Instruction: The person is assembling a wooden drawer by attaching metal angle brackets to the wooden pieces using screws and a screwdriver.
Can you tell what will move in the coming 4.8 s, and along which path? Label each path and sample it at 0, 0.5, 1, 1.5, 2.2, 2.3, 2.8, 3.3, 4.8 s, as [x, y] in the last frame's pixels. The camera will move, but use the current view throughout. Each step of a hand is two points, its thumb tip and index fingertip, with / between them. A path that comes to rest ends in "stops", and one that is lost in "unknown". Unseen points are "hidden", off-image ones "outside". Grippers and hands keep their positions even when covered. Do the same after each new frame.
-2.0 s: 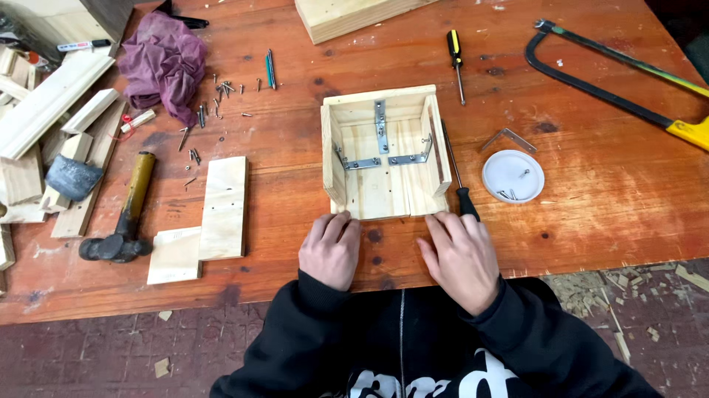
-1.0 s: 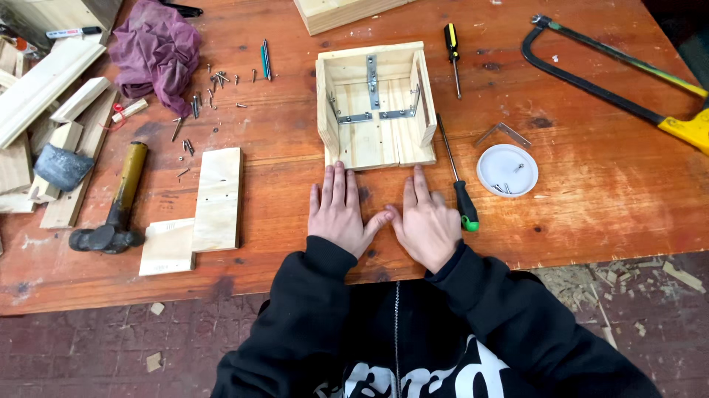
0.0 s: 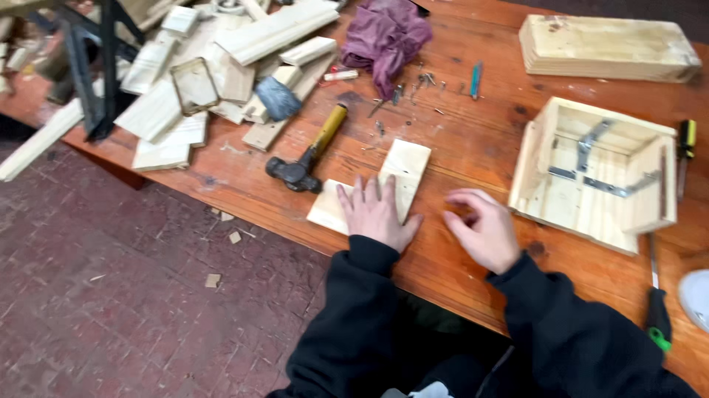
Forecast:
long wooden panel with drilled holes: [399, 182] [456, 188] [556, 257] [579, 275] [579, 307] [586, 308] [605, 316] [615, 318] [597, 305]
metal angle bracket: outside outside outside outside outside outside [704, 251] [654, 274] [601, 307]
left hand: [417, 220]/[391, 179] [447, 236]/[432, 188] [524, 296]/[534, 249] [538, 302]/[553, 268] [569, 334]/[570, 285] [574, 336]/[579, 283] [590, 331]/[606, 286] [599, 342]/[610, 304] [581, 318]/[585, 279]
right hand: [447, 214]/[447, 201] [492, 195]/[515, 165] [583, 316]/[605, 282] [651, 353]/[653, 335] outside outside outside [686, 274]/[693, 268] [627, 317]/[631, 312]

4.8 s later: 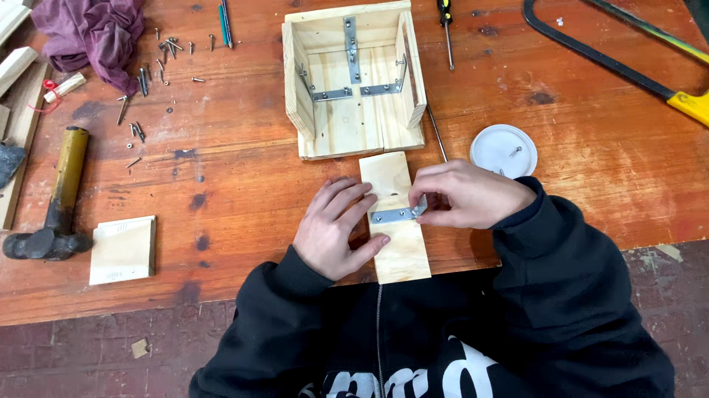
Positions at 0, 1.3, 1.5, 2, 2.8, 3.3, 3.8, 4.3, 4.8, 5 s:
small metal screw: hidden hidden hidden hidden [411, 199] [403, 207] [403, 211] stops
left hand: [386, 237]/[377, 199] [386, 236]/[381, 213] [389, 237]/[381, 215] [388, 236]/[382, 216] [387, 241]/[384, 225] stops
right hand: [417, 217]/[418, 210] [496, 144]/[494, 133] [502, 170]/[494, 166] [505, 155]/[502, 151] [411, 200]/[403, 166] [409, 212]/[395, 156] [410, 215]/[390, 174] [407, 214]/[387, 190] stops

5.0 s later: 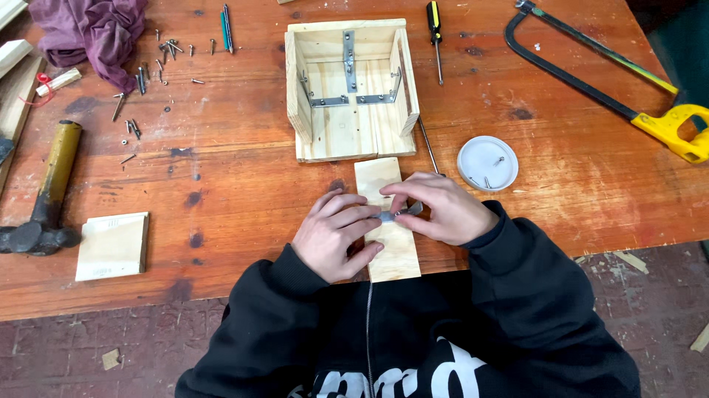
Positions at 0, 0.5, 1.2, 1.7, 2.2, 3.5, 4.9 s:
long wooden panel with drilled holes: [388, 220] [387, 220] [387, 221] [384, 222] [357, 217] [338, 146] [339, 147]
metal angle bracket: [402, 214] [402, 215] [401, 217] [399, 221] [375, 227] [352, 181] [348, 179]
screwdriver with black and green handle: [438, 171] [438, 171] [438, 171] [438, 171] [438, 171] [435, 225] [430, 214]
small metal screw: [397, 214] [397, 215] [395, 218] [397, 221] [372, 226] [348, 179] [346, 178]
left hand: [380, 244]/[380, 224] [382, 244]/[380, 224] [378, 240]/[373, 218] [390, 236]/[359, 203] [348, 219]/[340, 188] [326, 170]/[317, 149] [324, 169]/[319, 149]
right hand: [398, 216]/[383, 195] [398, 217]/[382, 194] [400, 231]/[395, 185] [411, 254]/[434, 185] [390, 271]/[400, 194] [452, 242]/[443, 226] [446, 230]/[453, 211]

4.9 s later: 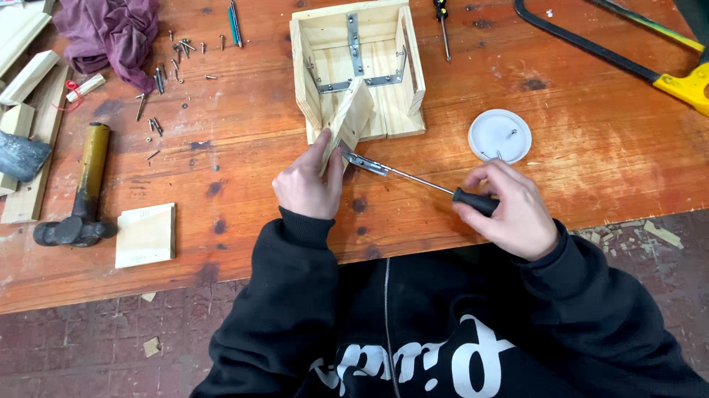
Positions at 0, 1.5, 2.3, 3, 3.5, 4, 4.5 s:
long wooden panel with drilled holes: [348, 129] [346, 135] [348, 139] [342, 146] stops
screwdriver with black and green handle: [441, 189] [439, 205] [442, 200] [437, 201] stops
left hand: [335, 152]/[329, 132] [332, 157]/[325, 145] [331, 164]/[327, 144] [334, 189]/[328, 151] stops
right hand: [458, 205]/[464, 185] [452, 212]/[449, 193] [458, 206]/[460, 196] [457, 212]/[442, 197] [457, 204]/[442, 201] [454, 206]/[455, 194] [449, 209]/[441, 198]

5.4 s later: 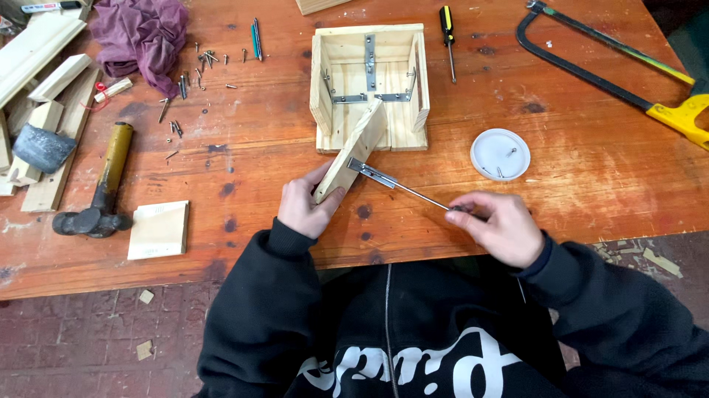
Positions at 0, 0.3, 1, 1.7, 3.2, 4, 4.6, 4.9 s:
long wooden panel with drilled holes: [351, 151] [349, 151] [350, 154] [351, 155] [353, 156] [353, 161] [354, 171] [359, 188]
metal angle bracket: [369, 171] [368, 170] [368, 174] [369, 174] [369, 174] [373, 179] [371, 184] [376, 201]
screwdriver with black and green handle: [439, 205] [433, 203] [437, 209] [437, 208] [439, 210] [436, 212] [493, 177] [461, 158]
small metal screw: [364, 168] [363, 167] [363, 169] [364, 170] [365, 170] [366, 173] [367, 181] [371, 196]
left hand: [342, 189]/[337, 159] [342, 188]/[337, 158] [342, 191]/[338, 161] [341, 194]/[337, 163] [343, 192]/[339, 163] [343, 195]/[339, 166] [335, 194]/[330, 167] [340, 201]/[340, 175]
right hand: [455, 214]/[451, 206] [448, 219]/[441, 208] [440, 223]/[436, 198] [448, 212]/[433, 205] [441, 227]/[431, 203] [442, 221]/[430, 205] [490, 190]/[491, 177] [460, 176]/[459, 170]

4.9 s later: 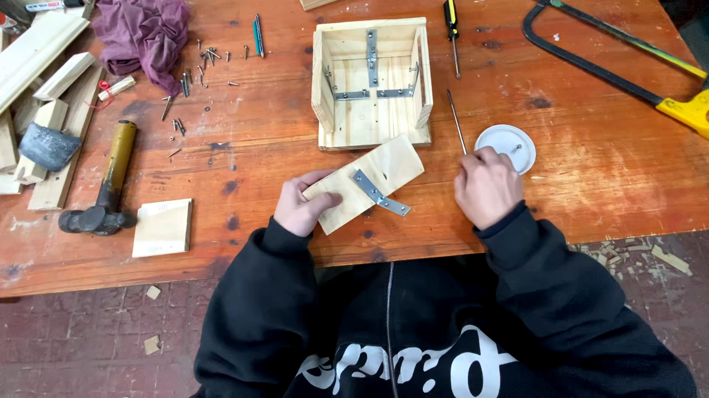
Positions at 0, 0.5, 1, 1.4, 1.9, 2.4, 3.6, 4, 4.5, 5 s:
long wooden panel with drilled holes: [362, 185] [370, 182] [379, 188] [382, 192] [382, 196] [388, 201] [403, 183] [402, 187] [399, 182] [398, 170]
metal angle bracket: [379, 198] [389, 199] [389, 208] [389, 214] [386, 216] [392, 216] [408, 200] [408, 201] [405, 202] [403, 209]
screwdriver with black and green handle: [465, 154] [454, 163] stops
small metal screw: [374, 192] [385, 194] [386, 201] [387, 207] hidden hidden [403, 196] [404, 196] [400, 198] hidden
small metal screw: hidden hidden hidden hidden hidden hidden hidden hidden [425, 185] [387, 188]
left hand: [343, 198]/[343, 172] [351, 201]/[351, 172] [354, 204]/[355, 178] [354, 213]/[355, 186] [363, 225]/[356, 192] [381, 211]/[366, 202] [398, 194]/[377, 182] [397, 195]/[377, 185] [393, 194]/[375, 185] [391, 197]/[374, 188]
right hand: [464, 172]/[463, 166] [414, 213]/[405, 200] [396, 214]/[393, 207] [397, 218]/[395, 217] [397, 224]/[393, 219] [401, 223]/[399, 222] [515, 167]/[517, 169] [500, 165]/[506, 169] [431, 187]/[431, 184] [389, 188]/[391, 186]

